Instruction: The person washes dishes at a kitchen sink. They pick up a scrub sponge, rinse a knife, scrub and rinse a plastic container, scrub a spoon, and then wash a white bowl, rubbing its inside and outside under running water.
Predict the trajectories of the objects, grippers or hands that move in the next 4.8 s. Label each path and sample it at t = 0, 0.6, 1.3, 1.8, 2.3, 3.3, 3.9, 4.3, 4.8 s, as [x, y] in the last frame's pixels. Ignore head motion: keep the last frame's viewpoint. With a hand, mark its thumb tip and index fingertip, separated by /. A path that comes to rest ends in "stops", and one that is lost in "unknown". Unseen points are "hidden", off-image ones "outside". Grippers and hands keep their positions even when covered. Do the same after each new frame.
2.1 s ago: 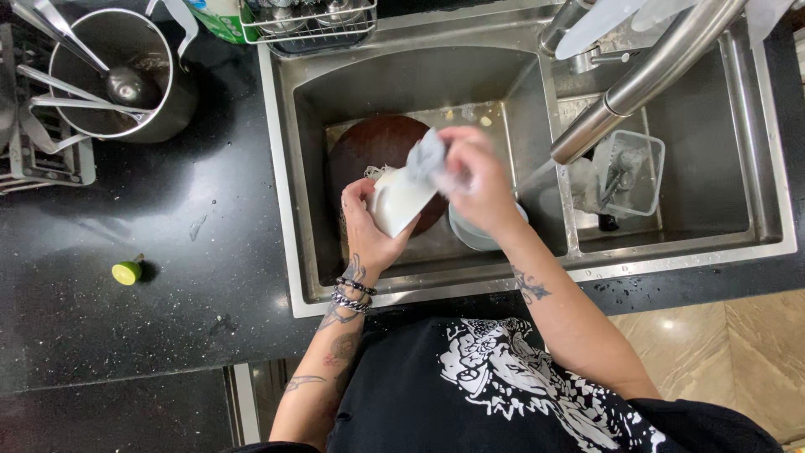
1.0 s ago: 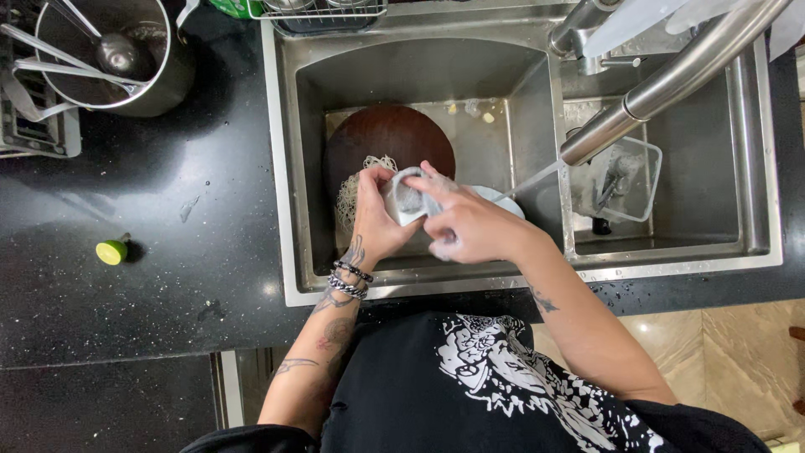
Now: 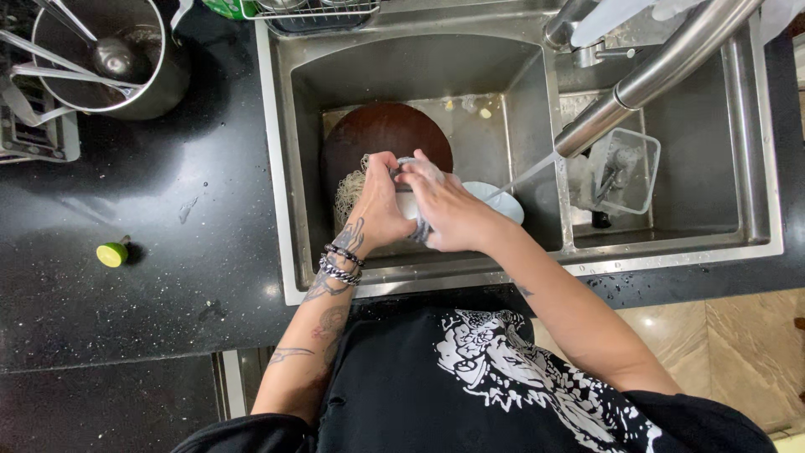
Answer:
white ceramic bowl: [406, 204] [418, 193] [419, 176] [403, 166] [411, 168] [416, 148] [418, 131] [423, 158] [418, 149]
grey scrub sponge cloth: [416, 201] [432, 170] [460, 158] [440, 152] [451, 142] [464, 154] [452, 162] [465, 149] [460, 171]
left hand: [415, 213]/[395, 164] [420, 209]/[397, 165] [386, 180]/[387, 152] [378, 172]/[378, 144] [378, 161]/[375, 138] [393, 156]/[382, 138] [389, 147]/[387, 133] [385, 156]/[393, 133] [397, 154]/[389, 139]
right hand: [432, 231]/[406, 175] [436, 198]/[432, 167] [453, 191]/[448, 143] [435, 172]/[425, 142] [447, 174]/[436, 132] [447, 153]/[449, 124] [441, 148]/[438, 136] [452, 172]/[456, 134] [446, 157]/[445, 144]

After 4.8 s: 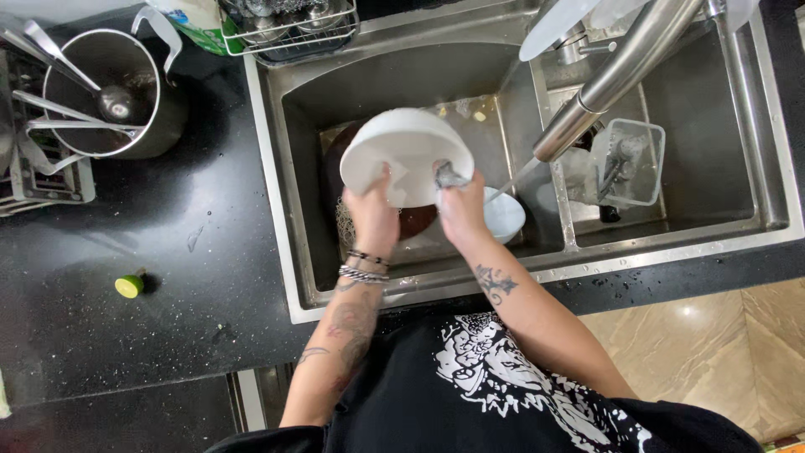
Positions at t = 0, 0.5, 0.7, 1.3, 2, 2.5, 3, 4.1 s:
white ceramic bowl: [406, 157] [385, 151] [365, 156] [404, 207] [389, 195] [424, 212] [483, 204] [580, 124]
grey scrub sponge cloth: [450, 175] [427, 192] [429, 202] [417, 153] [444, 226] [469, 231] hidden [580, 173]
left hand: [386, 164]/[377, 150] [375, 164]/[366, 158] [371, 162]/[355, 154] [407, 194]/[404, 175] [381, 181]/[378, 175] [420, 194]/[418, 191] [466, 200]/[466, 191] [474, 216]/[465, 227]
right hand: [435, 162]/[433, 150] [421, 184]/[421, 169] [425, 210]/[419, 187] [409, 133]/[379, 143] [444, 210]/[428, 193] [472, 202]/[455, 200] [546, 195]/[517, 196] [584, 154]/[585, 141]

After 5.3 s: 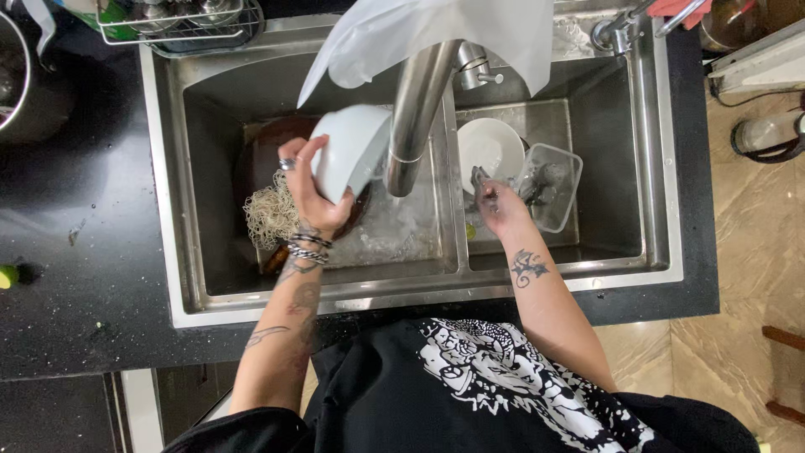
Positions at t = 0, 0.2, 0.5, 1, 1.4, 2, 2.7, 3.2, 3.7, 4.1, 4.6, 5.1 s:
pale blue bowl: [348, 151] [319, 147] [295, 186] [281, 238] [277, 244] [253, 206] [233, 213] [212, 225] [232, 232] [246, 213] [237, 227] [246, 227]
grey scrub sponge cloth: [482, 184] [477, 180] [492, 187] [438, 227] [271, 237] [279, 223] [288, 207] [309, 192] [317, 209] [325, 229] [332, 195] [245, 179]
left hand: [347, 189]/[324, 140] [323, 192]/[293, 139] [284, 202]/[246, 162] [235, 217]/[259, 205] [242, 211]/[264, 202] [229, 191]/[243, 179] [192, 193]/[229, 180] [180, 199]/[214, 180] [204, 201]/[232, 191] [224, 196]/[237, 194] [235, 192]/[240, 189] [266, 191]/[236, 163]
right hand: [481, 178]/[478, 172] [487, 174]/[484, 174] [507, 168]/[501, 167] [420, 216]/[428, 208] [288, 273]/[259, 225] [252, 214]/[247, 211] [303, 219]/[299, 220] [297, 201]/[325, 176] [301, 198]/[322, 177] [310, 219]/[316, 210] [317, 196]/[332, 179] [255, 188]/[234, 177]

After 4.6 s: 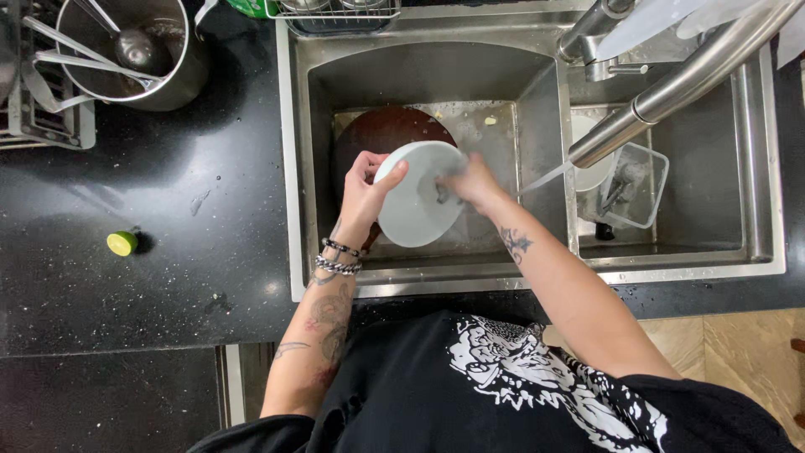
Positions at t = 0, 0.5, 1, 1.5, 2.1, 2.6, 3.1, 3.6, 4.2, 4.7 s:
pale blue bowl: [420, 194] [411, 199] [412, 197] [427, 143] [423, 189] [426, 148] [427, 147] [421, 154] [397, 160] [415, 194]
grey scrub sponge cloth: [449, 180] [398, 154] [401, 158] [428, 191] [445, 146] [432, 196] [444, 188] [467, 170] [451, 197] [443, 149]
left hand: [401, 163]/[392, 164] [417, 167]/[379, 140] [404, 176]/[370, 141] [405, 154]/[378, 151] [408, 158]/[403, 146] [402, 164]/[384, 155] [390, 143]/[385, 130] [389, 156]/[389, 145] [374, 158]/[367, 153] [412, 187]/[405, 166]
right hand: [436, 180]/[448, 165] [405, 164]/[389, 152] [418, 165]/[395, 149] [422, 176]/[417, 167] [450, 156]/[431, 137] [431, 181]/[426, 169] [440, 170]/[441, 159] [456, 174]/[452, 158] [443, 190]/[445, 166] [428, 146]/[421, 125]

